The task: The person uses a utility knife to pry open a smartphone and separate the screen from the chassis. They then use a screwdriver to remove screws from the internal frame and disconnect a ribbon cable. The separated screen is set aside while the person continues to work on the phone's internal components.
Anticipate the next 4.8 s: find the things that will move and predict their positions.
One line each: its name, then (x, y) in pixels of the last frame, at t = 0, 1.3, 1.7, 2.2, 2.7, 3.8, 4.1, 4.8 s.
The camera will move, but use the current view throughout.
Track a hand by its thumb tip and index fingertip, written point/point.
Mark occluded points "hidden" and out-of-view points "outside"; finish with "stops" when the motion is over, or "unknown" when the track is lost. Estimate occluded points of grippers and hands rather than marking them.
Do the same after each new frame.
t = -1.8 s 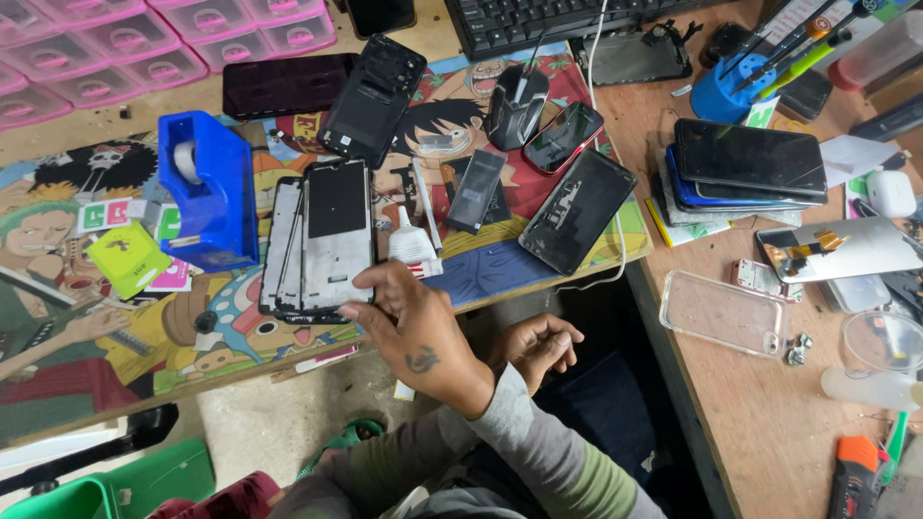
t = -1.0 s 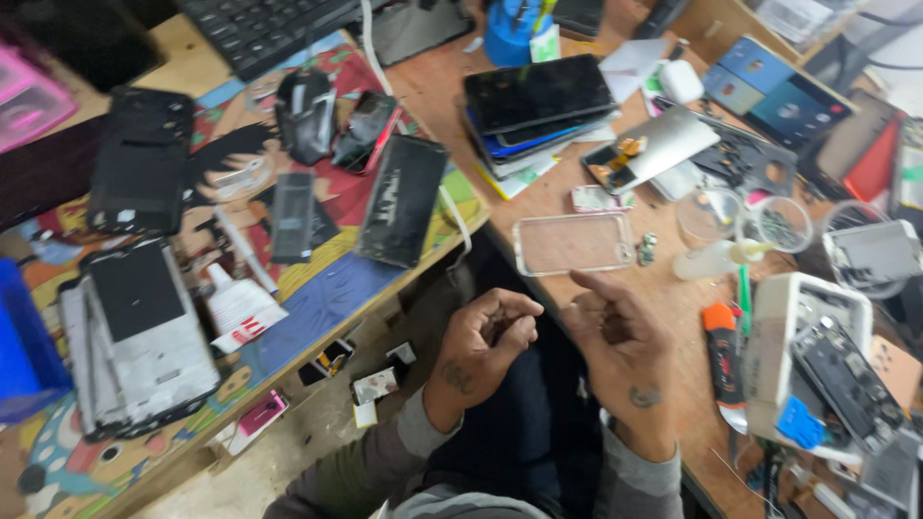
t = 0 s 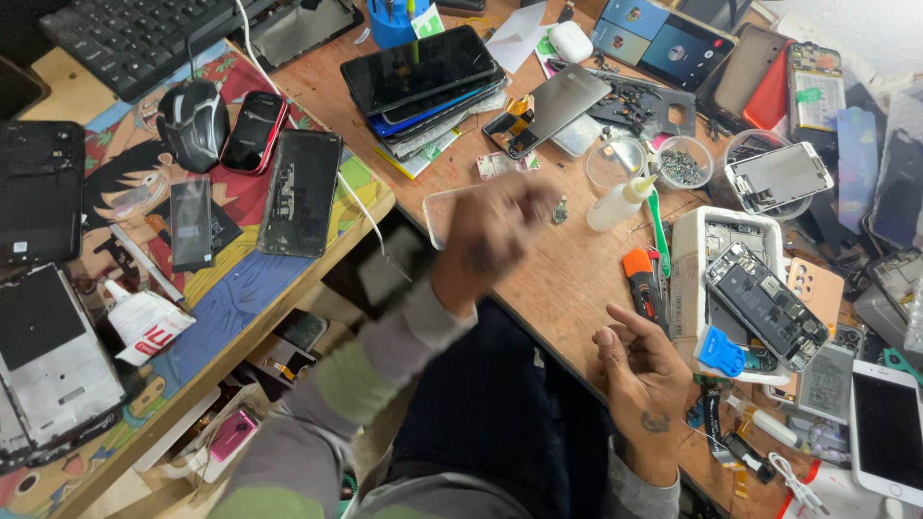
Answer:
silver display panel with gold flex cable: (549, 110) (584, 87) (617, 153) (421, 205) (69, 155) (147, 198) stops
black phone screen assembly with ribbon cable: (420, 69) (420, 69) (420, 69) (420, 69) (420, 69) (448, 59) (451, 45) (575, 269)
left hand: (538, 213)/(552, 200) (605, 112)/(564, 70) (621, 212)/(558, 194) (430, 264)/(364, 256) (122, 167)/(49, 178) (452, 93)/(418, 40) (475, 68)/(430, 25) (528, 262)/(563, 237)
right hand: (604, 333)/(614, 307) (597, 355)/(602, 332) (598, 359)/(617, 324) (518, 367)/(532, 316) (480, 358)/(486, 315) (568, 349)/(580, 312) (569, 350)/(580, 313) (614, 352)/(646, 307)

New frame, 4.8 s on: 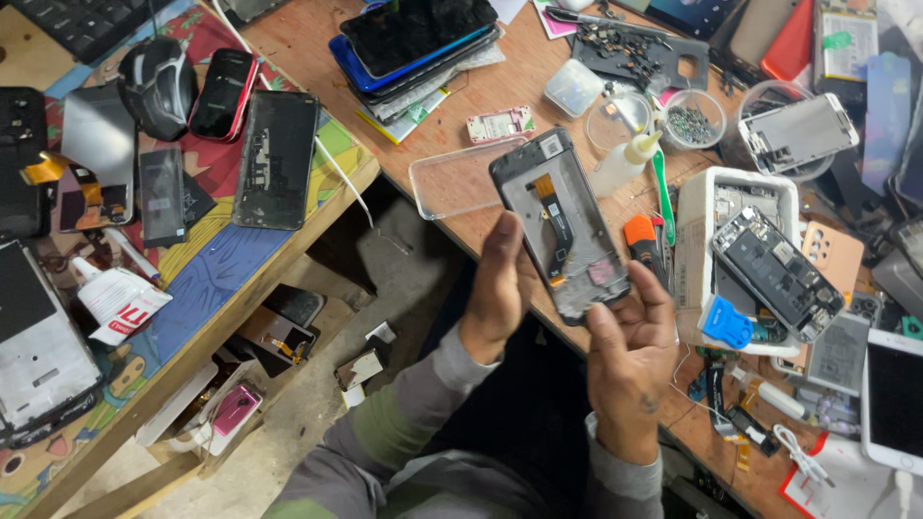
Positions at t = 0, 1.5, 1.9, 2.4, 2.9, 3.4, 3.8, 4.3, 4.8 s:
black phone screen assembly with ribbon cable: (560, 223) (572, 273) (572, 273) (581, 267) stops
precision screwdriver with red cap: hidden hidden (697, 261) (679, 324) (683, 341) (690, 339) (652, 338) (629, 405) (601, 412)
left hand: (507, 216)/(548, 190) (559, 350)/(541, 331) (559, 353)/(542, 298) (551, 266)/(556, 254) (570, 240)/(557, 233) (488, 308)/(457, 306) (553, 349)/(548, 313) (573, 389)/(581, 366) (599, 389)/(595, 382)
right hand: (599, 310)/(635, 263) (650, 222)/(663, 222) (718, 239)/(737, 221) (678, 326)/(701, 314) (673, 349)/(725, 336) (661, 345)/(747, 327) (634, 342)/(697, 324) (607, 409)/(654, 356) (602, 411)/(639, 351)

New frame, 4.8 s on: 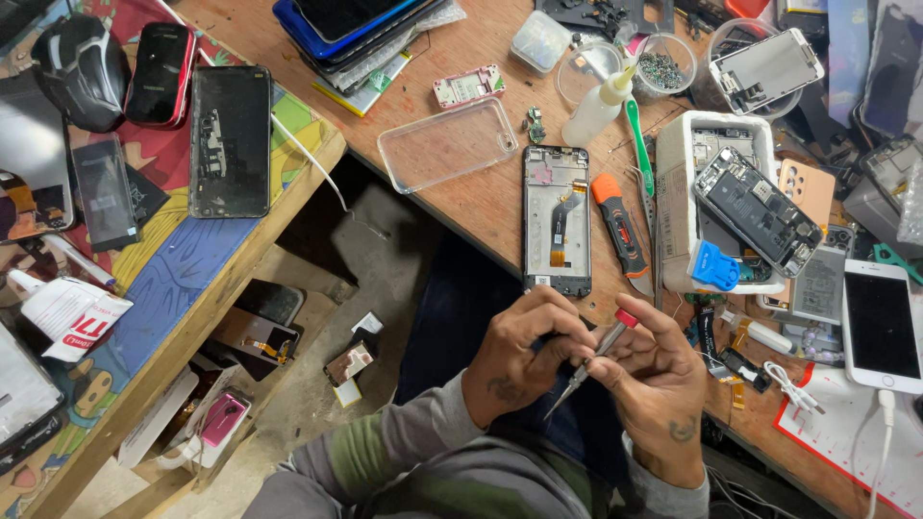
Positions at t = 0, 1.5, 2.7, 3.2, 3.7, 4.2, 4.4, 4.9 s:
black phone screen assembly with ribbon cable: (557, 221) (495, 181) (551, 263) (546, 224) (559, 212) stops
precision screwdriver with red cap: (591, 363) (663, 306) (666, 311) (675, 301) (627, 269) (599, 254) (596, 253) (584, 250)
left hand: (588, 340)/(583, 334) (430, 225)/(436, 227) (493, 303)/(491, 280) (502, 289)/(511, 263) (554, 303)/(549, 257) (557, 296)/(543, 249) stops
right hand: (592, 363)/(623, 299) (643, 301)/(720, 273) (652, 308)/(721, 279) (656, 299)/(734, 271) (610, 271)/(669, 232) (580, 260)/(629, 218) (576, 253)/(625, 219) (578, 261)/(596, 218)

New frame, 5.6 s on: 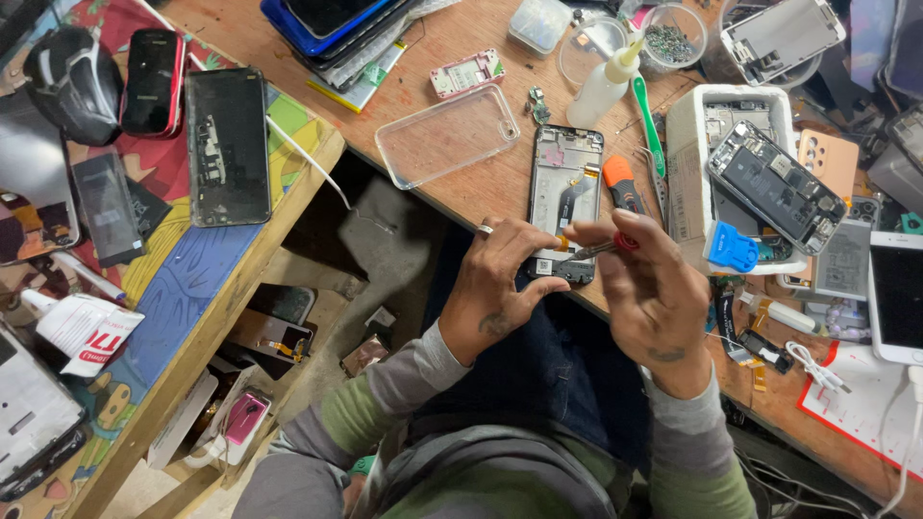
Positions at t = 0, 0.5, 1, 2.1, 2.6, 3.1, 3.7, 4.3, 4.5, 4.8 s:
precision screwdriver with red cap: (597, 249) (605, 250) (612, 243) (668, 264) (781, 310) (805, 352) (851, 334) outside outside outside
left hand: (569, 288)/(554, 243) (569, 286)/(556, 240) (565, 287)/(556, 243) (569, 256)/(556, 254) (735, 191)/(714, 184) (747, 49)/(745, 54) (609, 225)/(604, 215) (574, 235)/(572, 228) (570, 233)/(567, 226) (566, 232)/(564, 226)
right hand: (606, 263)/(623, 224) (593, 251)/(631, 212) (595, 260)/(654, 205) (641, 270)/(726, 240) (754, 308)/(871, 304) (791, 346)/(910, 356) (832, 325)/outside outside outside outside

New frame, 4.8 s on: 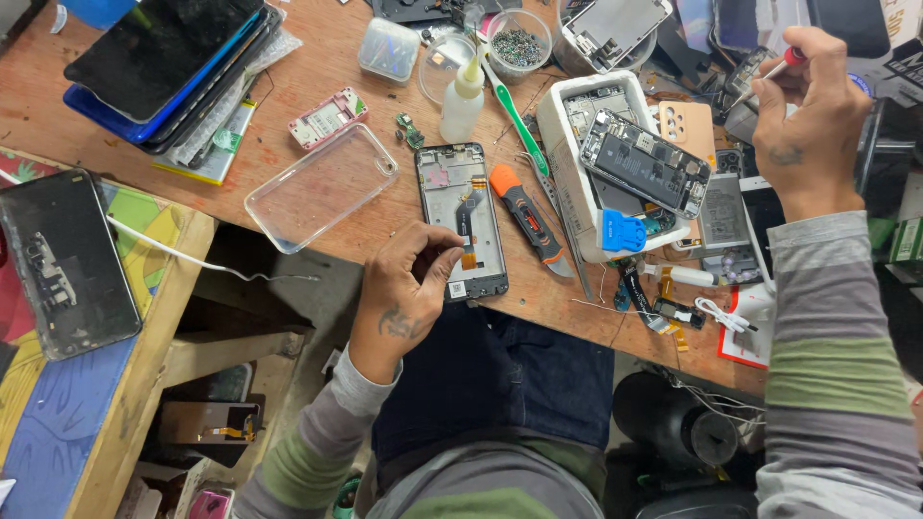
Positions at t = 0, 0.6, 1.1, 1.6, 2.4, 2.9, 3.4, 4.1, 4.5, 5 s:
precision screwdriver with red cap: (764, 78) (769, 87) (829, 96) (558, 276) (543, 277) (537, 277) (530, 287) (536, 289) (534, 285) (567, 285)
left hand: (458, 250)/(455, 244) (460, 250)/(455, 244) (476, 282)/(463, 257) (482, 305)/(470, 279) (483, 307)/(469, 280) (482, 304)/(469, 281) (505, 303)/(498, 275) (506, 301)/(503, 267) (504, 305)/(503, 270) (509, 300)/(509, 290)
right hand: (762, 84)/(788, 46) (768, 96)/(789, 63) (801, 123)/(822, 90) (553, 286)/(584, 239) (535, 284)/(560, 244) (533, 291)/(548, 249) (528, 298)/(553, 267) (522, 291)/(549, 256) (528, 287)/(559, 248) (558, 290)/(606, 251)

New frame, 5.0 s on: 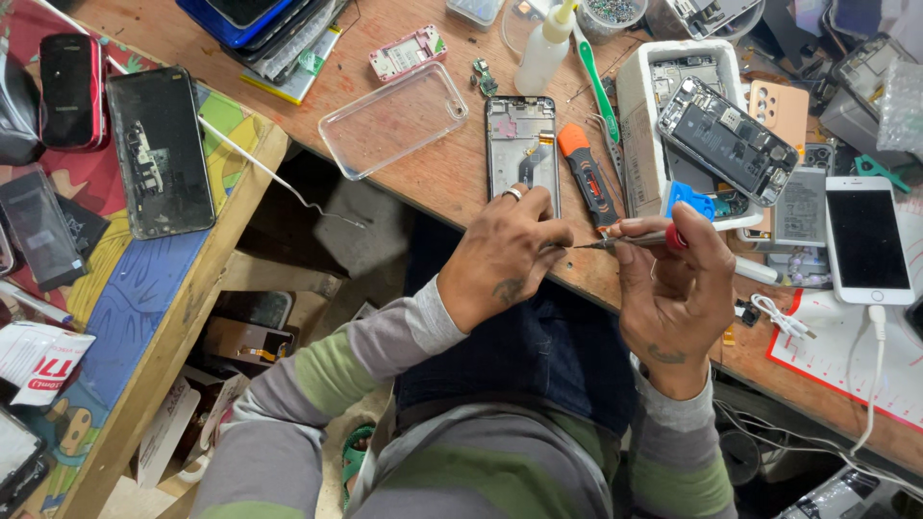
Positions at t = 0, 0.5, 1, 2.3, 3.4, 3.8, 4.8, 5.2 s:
precision screwdriver with red cap: (630, 241) (622, 237) (612, 234) (647, 235) (647, 246) (638, 248) (660, 253) (691, 263)
left hand: (563, 256)/(565, 245) (555, 255)/(558, 229) (555, 255)/(559, 226) (571, 244)/(561, 238) (562, 251)/(583, 226) (539, 248)/(569, 227) (651, 53)/(657, 46) unknown
right hand: (618, 248)/(680, 208) (609, 244)/(670, 205) (602, 242)/(654, 201) (630, 240)/(700, 207) (627, 253)/(702, 213) (617, 254)/(693, 217) (639, 257)/(715, 232) (666, 269)/(756, 240)

